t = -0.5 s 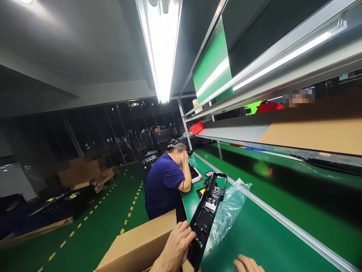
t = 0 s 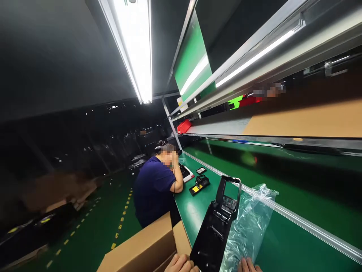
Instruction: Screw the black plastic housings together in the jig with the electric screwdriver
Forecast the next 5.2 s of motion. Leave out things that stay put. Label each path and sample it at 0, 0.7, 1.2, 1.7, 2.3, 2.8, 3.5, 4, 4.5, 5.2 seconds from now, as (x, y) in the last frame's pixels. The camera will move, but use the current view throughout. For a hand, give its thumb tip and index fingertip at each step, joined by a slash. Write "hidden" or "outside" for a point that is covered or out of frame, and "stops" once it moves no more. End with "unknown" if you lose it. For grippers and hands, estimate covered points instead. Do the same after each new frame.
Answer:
clear plastic bag: (237, 220) (286, 271) stops

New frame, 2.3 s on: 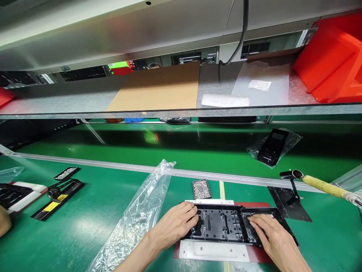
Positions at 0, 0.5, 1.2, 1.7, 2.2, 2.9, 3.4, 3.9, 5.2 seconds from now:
left hand: (195, 217)/(196, 217) (193, 217)/(195, 218) (197, 220)/(200, 219) (195, 191)/(198, 192) (195, 190)/(198, 191) (204, 213)/(210, 212) (202, 217)/(208, 215) (202, 218)/(208, 215) (215, 230)/(220, 217)
right hand: (254, 224)/(248, 219) (250, 224)/(243, 219) (256, 225)/(250, 219) (210, 189)/(208, 192) (197, 184)/(204, 188) (236, 229)/(236, 231) (231, 229)/(231, 232) (238, 232)/(230, 234) unknown

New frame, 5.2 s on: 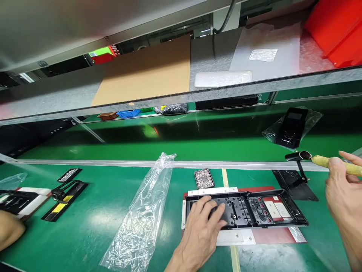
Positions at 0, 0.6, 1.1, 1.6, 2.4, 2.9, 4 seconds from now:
yellow electric screwdriver: hidden hidden (260, 202) (239, 202) (236, 205) (233, 203) (236, 199)
left hand: (220, 220)/(225, 206) (205, 179)/(205, 181) (208, 179)/(205, 181) (204, 180)/(207, 180) (215, 200)/(217, 197) (220, 195)/(223, 198) (227, 206)/(232, 204)

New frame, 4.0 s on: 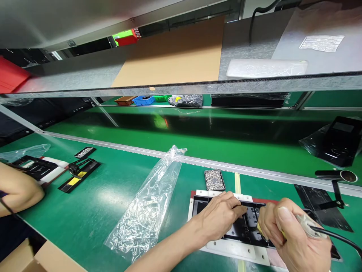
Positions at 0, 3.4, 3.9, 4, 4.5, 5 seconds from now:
yellow electric screwdriver: (284, 224) (273, 218) stops
left hand: (239, 214)/(244, 213) (309, 247)/(300, 213) (310, 248)/(293, 209) (309, 244)/(294, 208) (304, 238)/(302, 218) (302, 237)/(299, 216)
right hand: (286, 222)/(285, 234) (257, 203)/(261, 228) unknown

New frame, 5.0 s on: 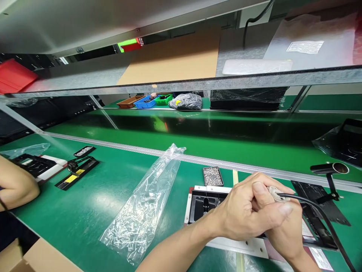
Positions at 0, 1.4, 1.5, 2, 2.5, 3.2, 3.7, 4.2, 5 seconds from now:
left hand: (293, 212)/(290, 196) (297, 217)/(290, 196) (298, 218)/(292, 198) (300, 215)/(296, 199) (299, 216)/(290, 198) (297, 216)/(290, 199) (297, 219)/(290, 199) (298, 218)/(292, 200) (311, 222)/(295, 205)
right hand: (247, 186)/(256, 206) (248, 185)/(259, 209) (246, 186)/(261, 209) (254, 183)/(260, 205) (250, 183)/(259, 204) (252, 183)/(261, 206) (252, 184)/(262, 207) (248, 186)/(263, 211) (246, 186)/(258, 207)

